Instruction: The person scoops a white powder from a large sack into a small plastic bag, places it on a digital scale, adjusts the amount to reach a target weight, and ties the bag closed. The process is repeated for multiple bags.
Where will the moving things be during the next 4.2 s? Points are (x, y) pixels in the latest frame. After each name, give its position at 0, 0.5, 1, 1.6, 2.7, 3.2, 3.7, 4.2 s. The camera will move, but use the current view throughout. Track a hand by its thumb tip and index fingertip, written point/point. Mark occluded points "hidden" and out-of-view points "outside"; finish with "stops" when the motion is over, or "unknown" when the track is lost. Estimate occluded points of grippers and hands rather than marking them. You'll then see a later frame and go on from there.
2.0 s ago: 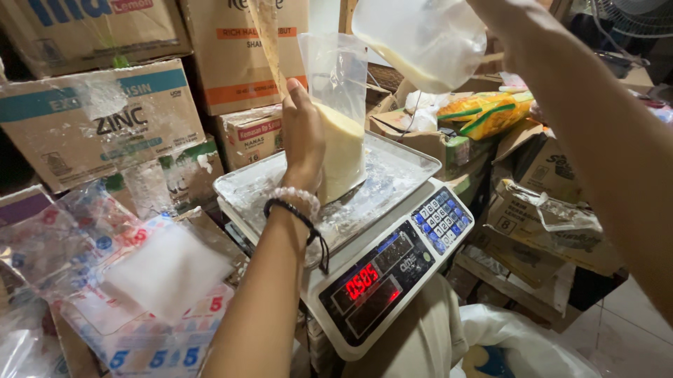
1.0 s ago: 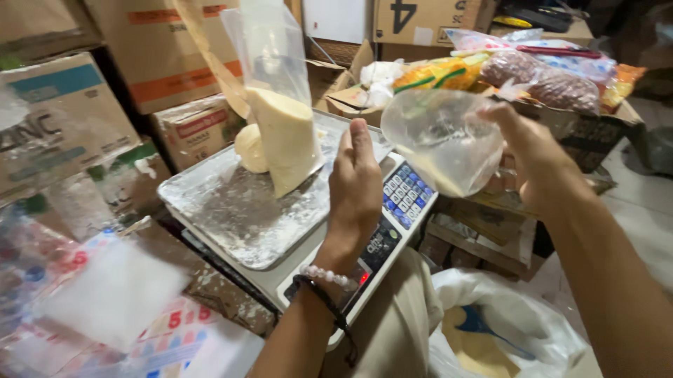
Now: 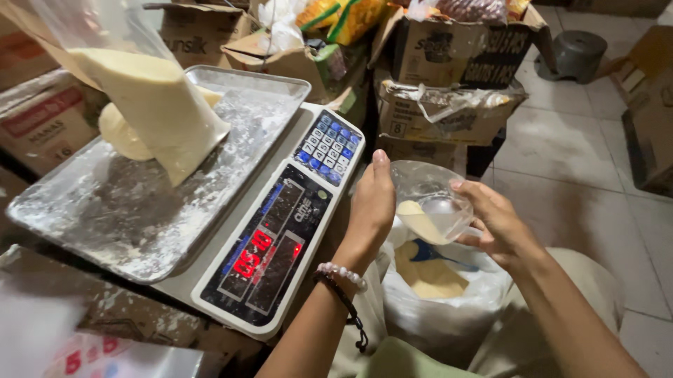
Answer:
clear plastic bag of pale powder: (156, 100) (156, 100) (156, 100) (156, 100) (156, 100) (156, 100) (156, 100) (132, 82)
translucent plastic scoop: (429, 203) (436, 234) (440, 253) (421, 278) (421, 278) (421, 278) hidden hidden
left hand: (377, 153)/(393, 172) (397, 184)/(408, 206) (412, 201)/(413, 214) (394, 181)/(406, 199) (250, 123)/(281, 122) (124, 78)/(172, 77) outside outside
right hand: (459, 186)/(452, 189) (461, 222)/(459, 219) (466, 238)/(464, 233) (426, 205)/(419, 197) (272, 145)/(264, 136) (148, 93)/(146, 84) (43, 8)/outside outside

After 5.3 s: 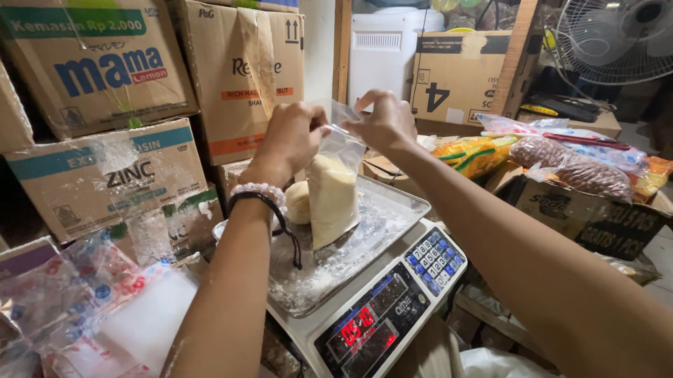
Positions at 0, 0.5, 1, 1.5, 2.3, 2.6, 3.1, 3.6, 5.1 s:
clear plastic bag of pale powder: (332, 187) (336, 183) (337, 186) (342, 211) (359, 202) (360, 212) (358, 214) (348, 216) (374, 225)
left hand: (329, 129)/(327, 128) (316, 115)/(317, 117) (326, 113)/(326, 119) (367, 138)/(377, 139) (365, 184)/(354, 186) (372, 189)/(358, 188) (380, 204)/(361, 189) (362, 197)/(356, 200) (374, 184)/(369, 196)
right hand: (346, 125)/(358, 110) (369, 104)/(367, 111) (376, 101)/(376, 109) (329, 178)/(331, 175) (331, 156)/(344, 176) (336, 163)/(355, 184) (347, 164)/(353, 196) (340, 183)/(341, 219) (401, 221)/(413, 216)

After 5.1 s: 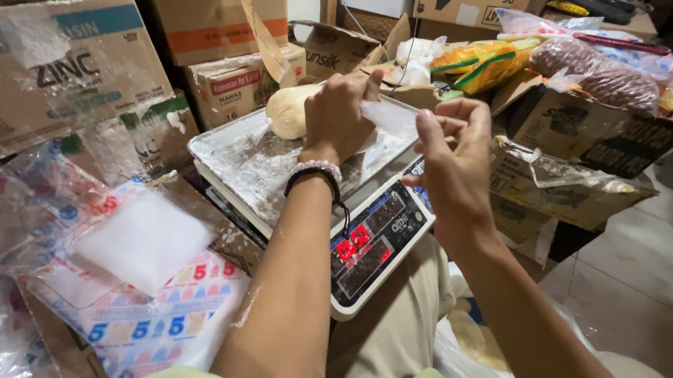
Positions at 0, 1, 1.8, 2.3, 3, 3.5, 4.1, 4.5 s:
clear plastic bag of pale powder: (370, 128) (369, 126) (378, 121) (378, 127) (359, 134) (361, 148) (378, 126) (377, 132)
left hand: (379, 71)/(369, 90) (383, 91)/(383, 89) (382, 73)/(367, 105) (387, 75)/(373, 105) (385, 80)/(372, 105) (380, 84)/(368, 114) (386, 81)/(370, 107) (384, 82)/(371, 106)
right hand: (415, 112)/(427, 109) (382, 100)/(392, 136) (388, 131)/(390, 177) (412, 75)/(403, 88) (369, 112)/(383, 143) (380, 131)/(392, 181) (363, 166)/(383, 138) (357, 161)/(385, 124)

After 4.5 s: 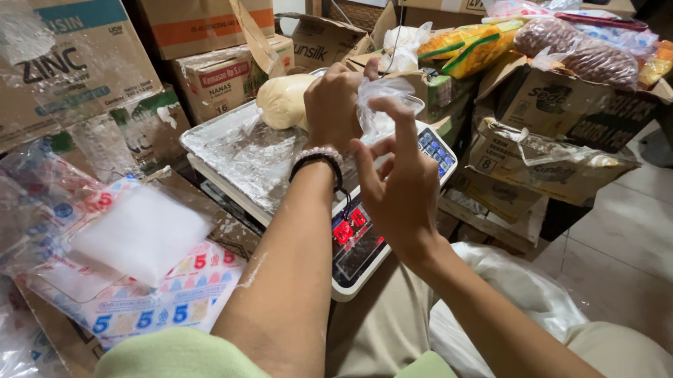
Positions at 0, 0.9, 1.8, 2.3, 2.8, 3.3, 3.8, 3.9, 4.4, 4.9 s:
clear plastic bag of pale powder: (372, 116) (371, 113) (369, 118) (373, 128) (368, 137) (356, 147) (365, 140) (365, 135) (372, 132) (373, 126)
left hand: (377, 63)/(365, 89) (379, 68)/(363, 93) (378, 74)/(361, 94) (384, 78)/(367, 93) (378, 78)/(374, 92) (378, 81)/(363, 104) (381, 75)/(367, 100) (383, 74)/(367, 99) (397, 90)/(376, 101) (401, 100)/(383, 111)
right hand: (354, 142)/(380, 102) (352, 107)/(376, 109) (357, 132)/(381, 183) (391, 66)/(418, 78) (367, 85)/(388, 133) (374, 119)/(392, 164) (391, 128)/(395, 174) (404, 117)/(398, 164) (389, 99)/(359, 137) (385, 112)/(405, 127)

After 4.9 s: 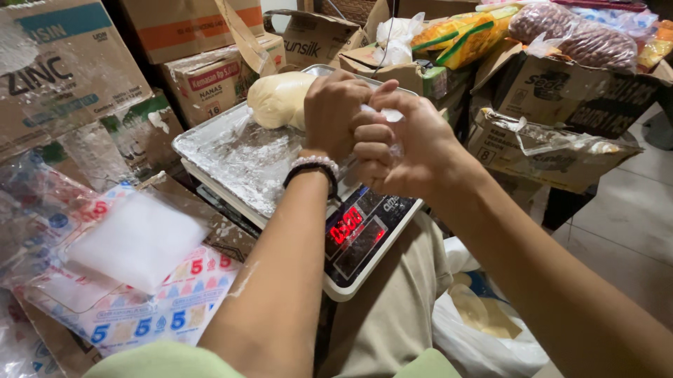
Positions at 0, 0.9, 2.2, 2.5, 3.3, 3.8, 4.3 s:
clear plastic bag of pale powder: (363, 121) (355, 116) (339, 109) (351, 100) (334, 104) stops
left hand: (391, 93)/(373, 106) (360, 66)/(352, 102) (360, 67)/(359, 89) (359, 24)/(375, 31) (331, 32)/(331, 42) (348, 27)/outside (343, 48)/(339, 48)
right hand: (374, 106)/(395, 121) (353, 132)/(380, 138) (377, 62)/(378, 64) (373, 11)/(376, 13) (354, 19)/(356, 23) outside (351, 15)/(342, 12)

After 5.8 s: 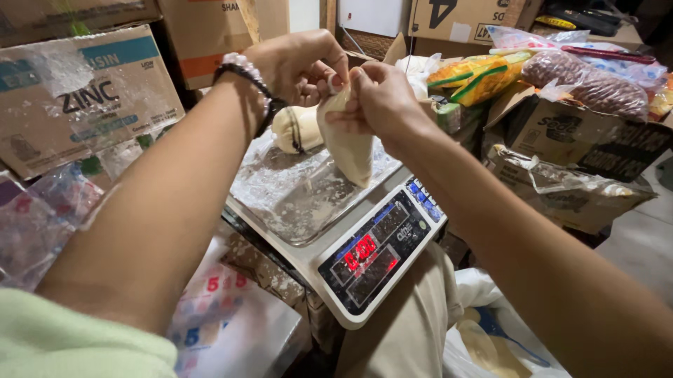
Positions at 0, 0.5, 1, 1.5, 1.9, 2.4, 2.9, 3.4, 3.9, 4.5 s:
clear plastic bag of pale powder: (349, 136) (347, 154) (338, 151) (334, 142) (339, 146) (341, 146) (343, 145) (346, 138) (344, 140) (341, 144)
left hand: (342, 76)/(338, 79) (356, 78)/(343, 88) (342, 78)/(342, 81) (328, 99)/(329, 91) (330, 102)/(333, 95) (339, 90)/(334, 89) (335, 85)/(332, 90) (333, 84)/(332, 88) (334, 80)/(332, 86) (328, 76)/(336, 80)
right hand: (356, 65)/(341, 84) (345, 88)/(331, 105) (338, 90)/(320, 108) (338, 94)/(367, 39) (334, 93)/(357, 34) (344, 83)/(351, 58) (344, 80)/(351, 82) (345, 78)/(346, 78) (338, 75)/(351, 72) (334, 80)/(336, 75)

